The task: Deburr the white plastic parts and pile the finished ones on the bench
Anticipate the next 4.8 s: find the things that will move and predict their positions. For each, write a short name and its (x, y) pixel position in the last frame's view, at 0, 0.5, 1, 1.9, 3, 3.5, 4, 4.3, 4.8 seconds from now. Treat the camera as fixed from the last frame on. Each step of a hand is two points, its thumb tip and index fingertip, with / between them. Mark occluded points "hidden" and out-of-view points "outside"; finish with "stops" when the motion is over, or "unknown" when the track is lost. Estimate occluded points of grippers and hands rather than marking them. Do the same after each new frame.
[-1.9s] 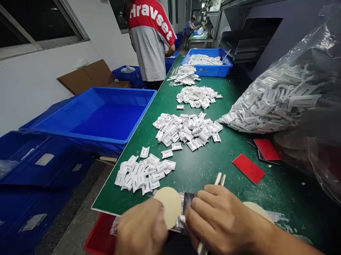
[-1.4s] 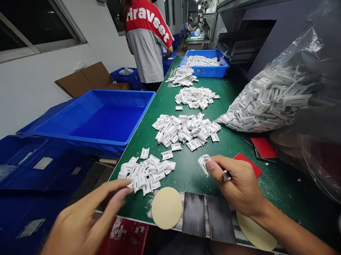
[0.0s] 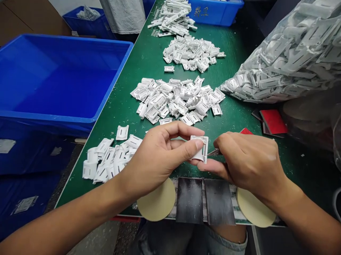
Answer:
metal deburring knife: (215, 152) (214, 150) (214, 154) (231, 146) (216, 153) (215, 159) (215, 163) (233, 157) (228, 147)
small white slotted plastic part: (199, 149) (199, 148) (199, 148) (201, 141) (203, 153) (204, 154) (203, 152) (141, 95) hidden
left hand: (207, 139)/(206, 135) (205, 140)/(204, 136) (205, 142)/(204, 136) (209, 135)/(213, 124) (216, 143)/(218, 154) (216, 143)/(218, 153) (211, 139)/(216, 144) (158, 101)/(163, 93) (163, 140)/(165, 132)
right hand: (199, 166)/(221, 155) (199, 166)/(221, 157) (200, 165)/(222, 160) (209, 151)/(217, 157) (200, 160)/(221, 159) (201, 159)/(225, 164) (199, 169)/(226, 170) (216, 169)/(231, 163) (211, 145)/(221, 146)

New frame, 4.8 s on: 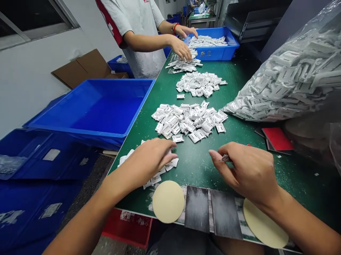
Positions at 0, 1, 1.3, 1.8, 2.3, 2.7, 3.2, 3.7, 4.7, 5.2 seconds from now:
metal deburring knife: (226, 158) (243, 194) (218, 218) (221, 228) (240, 172) (231, 157) (219, 166) (218, 162) (221, 172) (221, 169)
small white slotted plastic part: hidden (204, 171) (186, 196) (187, 209) (204, 159) (200, 139) (207, 159) (205, 160) (203, 158) (211, 166)
left hand: (175, 152)/(176, 146) (191, 172)/(198, 164) (173, 197)/(179, 192) (107, 204)/(117, 204) (146, 171)/(145, 145) (205, 133)/(209, 131) (211, 150)/(212, 149) (210, 151)/(210, 151) (208, 152)/(209, 148) (211, 155)/(215, 153)
right hand: (212, 156)/(221, 158) (210, 179)/(201, 176) (196, 208)/(187, 204) (198, 212)/(187, 207) (210, 165)/(207, 171) (222, 161)/(210, 142) (206, 177)/(221, 169) (205, 172)/(224, 169) (209, 173)/(219, 177) (213, 164)/(216, 176)

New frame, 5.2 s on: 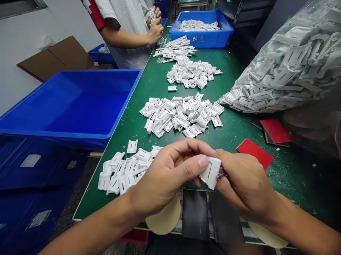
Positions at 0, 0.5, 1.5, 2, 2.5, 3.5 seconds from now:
metal deburring knife: (222, 172) (228, 173) (225, 176) (225, 173) (224, 175) (236, 179)
small white slotted plastic part: (210, 171) (211, 174) (214, 173) (213, 173) (213, 171) (197, 153)
left hand: (211, 158)/(215, 156) (208, 157)/(212, 156) (209, 158)/(212, 157) (208, 156)/(213, 154) (208, 155)/(210, 153) (190, 138)/(192, 134)
right hand: (213, 168)/(216, 180) (218, 185)/(215, 170) (213, 193)/(233, 181) (213, 192)/(231, 178) (208, 186)/(234, 180) (222, 184)/(238, 179)

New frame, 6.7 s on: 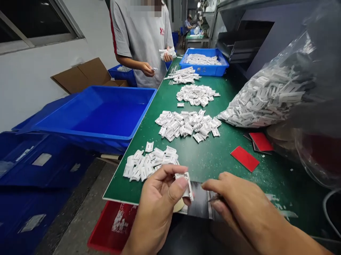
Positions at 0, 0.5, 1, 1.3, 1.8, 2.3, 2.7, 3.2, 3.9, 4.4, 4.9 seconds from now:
metal deburring knife: (214, 198) outside outside outside outside outside outside outside outside (217, 252) outside
small white slotted plastic part: (184, 186) outside outside outside outside outside outside (161, 181) hidden hidden hidden
small white slotted plastic part: hidden hidden hidden hidden hidden hidden hidden hidden hidden (182, 234) outside
left hand: (186, 176)/(184, 171) (189, 242)/(188, 222) outside/(185, 235) outside/(186, 235) outside outside (185, 244)/outside (170, 180)/(173, 183) (201, 144)/(199, 144) outside (117, 240)/(121, 238)
right hand: (215, 203)/(203, 191) outside outside outside outside outside outside outside outside (187, 244)/(175, 234) outside

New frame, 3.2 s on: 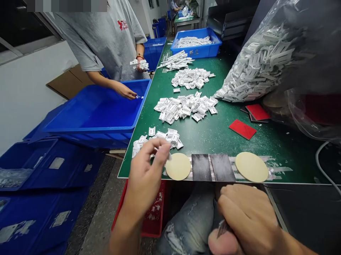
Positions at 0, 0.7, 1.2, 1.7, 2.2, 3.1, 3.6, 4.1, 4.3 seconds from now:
metal deburring knife: (222, 227) (248, 207) (218, 192) (176, 222) (195, 209) (205, 202) (205, 208) (211, 197) (213, 210)
small white slotted plastic part: hidden hidden (189, 185) (154, 216) (172, 203) (191, 202) (190, 199) (188, 199) (185, 199)
left hand: (173, 145)/(176, 149) (200, 121)/(198, 122) (186, 205)/(198, 198) (136, 204)/(139, 203) (167, 201)/(166, 192) (195, 191)/(195, 186) (195, 189)/(196, 185) (190, 193)/(196, 188) (183, 185)/(191, 184)
right hand: (212, 241)/(227, 231) (228, 203)/(231, 209) (193, 189)/(183, 188) (157, 228)/(154, 227) (175, 203)/(175, 201) (194, 224)/(216, 209) (194, 220)/(216, 212) (195, 199)/(196, 219) (197, 211)/(193, 211)

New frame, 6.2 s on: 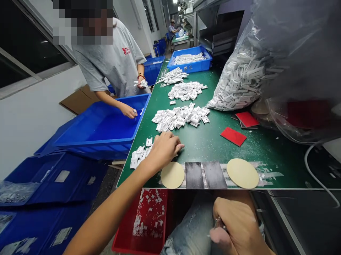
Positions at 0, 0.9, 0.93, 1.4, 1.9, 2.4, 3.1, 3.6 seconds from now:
metal deburring knife: (220, 225) (208, 205) (205, 206) (177, 236) (168, 246) (192, 227) (194, 226) (195, 220)
small white slotted plastic part: hidden (188, 188) (187, 189) (169, 210) (155, 233) (173, 219) (183, 221) (182, 221)
left hand: (183, 141)/(180, 144) (193, 189)/(192, 190) (193, 191)/(192, 191) (159, 218)/(168, 209) (121, 222)/(125, 217) (169, 220)/(172, 210) (182, 207)/(182, 205) (183, 206)/(182, 205)
right hand: (219, 239)/(220, 233) (191, 190)/(186, 180) (191, 192)/(185, 181) (175, 216)/(169, 210) (161, 242)/(153, 236) (176, 224)/(175, 225) (179, 243)/(203, 232) (178, 243)/(207, 228)

